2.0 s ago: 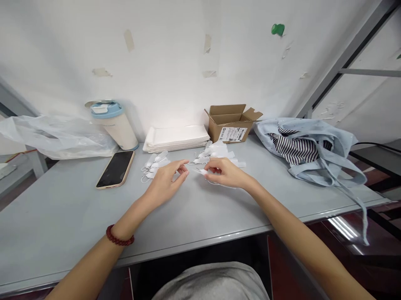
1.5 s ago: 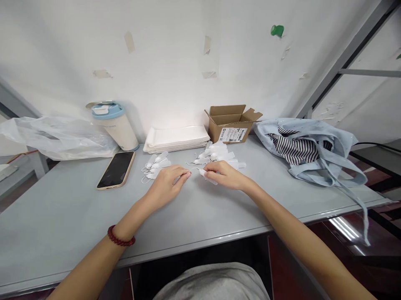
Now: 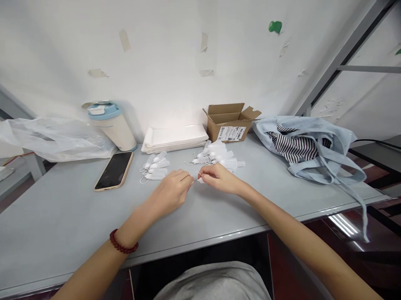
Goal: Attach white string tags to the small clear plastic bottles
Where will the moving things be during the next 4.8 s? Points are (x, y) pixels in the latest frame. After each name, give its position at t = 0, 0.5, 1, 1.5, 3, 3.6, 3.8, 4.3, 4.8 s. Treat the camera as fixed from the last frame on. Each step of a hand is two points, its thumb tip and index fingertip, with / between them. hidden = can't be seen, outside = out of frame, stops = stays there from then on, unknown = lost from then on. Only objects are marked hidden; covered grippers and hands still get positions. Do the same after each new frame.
small clear bottle with white cap and string: (203, 180) (202, 180) (202, 179) (203, 182) (203, 179) (167, 152) (160, 158) (164, 159) (170, 160)
small clear bottle with white cap and string: hidden hidden hidden hidden hidden (226, 182) (226, 183) (216, 183) (212, 186)
left hand: (190, 182)/(192, 188) (191, 182)/(193, 188) (194, 179)/(196, 186) (197, 184)/(196, 193) (195, 181)/(197, 187) (153, 157)/(155, 159) (147, 163)/(147, 170) (180, 172)/(182, 165) (193, 181)/(194, 184)
right hand: (204, 177)/(204, 183) (202, 178)/(200, 184) (202, 173)/(202, 181) (204, 174)/(204, 183) (206, 174)/(206, 181) (214, 178)/(222, 177) (222, 189)/(227, 182) (213, 182)/(217, 183) (210, 186)/(216, 189)

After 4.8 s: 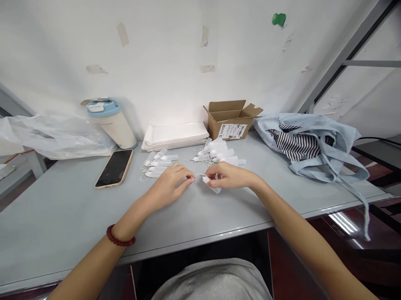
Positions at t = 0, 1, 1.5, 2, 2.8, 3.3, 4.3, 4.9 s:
small clear bottle with white cap and string: (212, 184) (207, 181) (207, 181) (203, 179) (202, 170) (204, 174) (201, 172) (200, 173)
left hand: (193, 179)/(195, 182) (196, 179)/(199, 185) (195, 178)/(198, 184) (193, 179)/(196, 181) (190, 170)/(192, 170) (194, 176)/(196, 180) (190, 173)/(189, 180) (189, 174)/(189, 179)
right hand: (210, 184)/(216, 187) (205, 183)/(214, 187) (205, 183)/(215, 186) (199, 183)/(197, 184) (200, 173)/(195, 172) (199, 178)/(198, 178) (201, 169)/(204, 179) (198, 172)/(207, 182)

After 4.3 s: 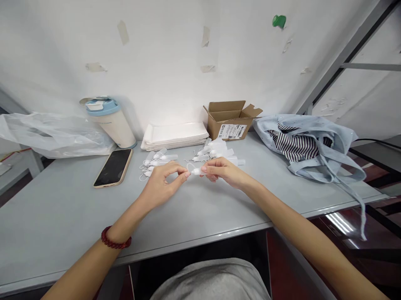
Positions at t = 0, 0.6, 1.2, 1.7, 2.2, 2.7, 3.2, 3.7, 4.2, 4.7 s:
small clear bottle with white cap and string: (201, 172) (199, 173) (200, 175) (201, 173) (201, 171) (201, 172) (181, 155) (160, 155) stops
small clear bottle with white cap and string: (201, 157) (201, 157) (201, 157) (201, 157) (201, 157) (201, 157) (201, 157) (200, 159) (202, 166) (200, 170)
left hand: (190, 173)/(189, 180) (189, 174)/(189, 178) (188, 177)/(189, 182) (189, 176)/(191, 179) (189, 174)/(190, 176) (187, 175)/(189, 180) (167, 162)/(167, 167) (152, 156)/(152, 157) (175, 167)/(178, 163) (182, 170)/(185, 172)
right hand: (201, 169)/(203, 178) (198, 171)/(207, 181) (198, 177)/(198, 179) (198, 176)/(197, 177) (198, 174)/(196, 175) (199, 175)/(199, 177) (206, 163)/(203, 159) (207, 163)/(196, 161) (207, 164)/(200, 167) (201, 170)/(194, 172)

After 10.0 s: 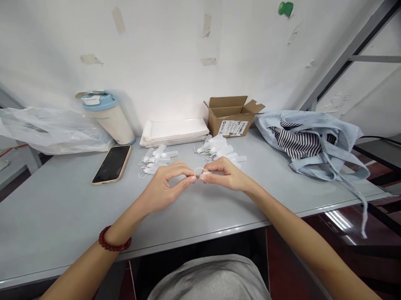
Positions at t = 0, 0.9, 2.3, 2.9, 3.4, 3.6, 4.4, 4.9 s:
small clear bottle with white cap and string: (207, 173) (206, 173) (202, 169) (200, 168) (202, 166) (201, 168) (179, 150) (169, 154)
left hand: (195, 179)/(198, 183) (193, 178)/(195, 182) (188, 171)/(190, 174) (188, 171)/(190, 173) (188, 170)/(191, 171) (188, 170)/(191, 174) (166, 155)/(167, 159) (152, 152)/(151, 144)
right hand: (200, 178)/(212, 186) (202, 177)/(209, 180) (201, 171)/(199, 171) (200, 170)/(199, 171) (200, 169)/(199, 170) (199, 170)/(198, 172) (212, 155)/(211, 150) (218, 145)/(215, 140)

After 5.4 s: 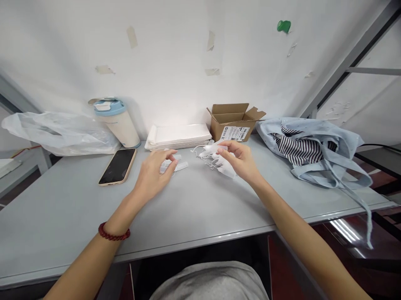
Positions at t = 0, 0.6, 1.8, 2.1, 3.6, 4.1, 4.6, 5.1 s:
small clear bottle with white cap and string: (217, 149) (209, 159) (207, 162) (206, 165) (203, 168) (203, 165) (203, 168) (203, 169)
left hand: (176, 161)/(178, 152) (189, 170)/(192, 173) (189, 171)/(192, 174) (190, 172)/(192, 176) (191, 173)/(193, 180) (187, 166)/(192, 175) (192, 170)/(191, 180) (191, 170)/(190, 179)
right hand: (219, 149)/(216, 148) (213, 157)/(210, 158) (212, 159)/(209, 160) (210, 161)/(207, 162) (205, 166)/(202, 169) stops

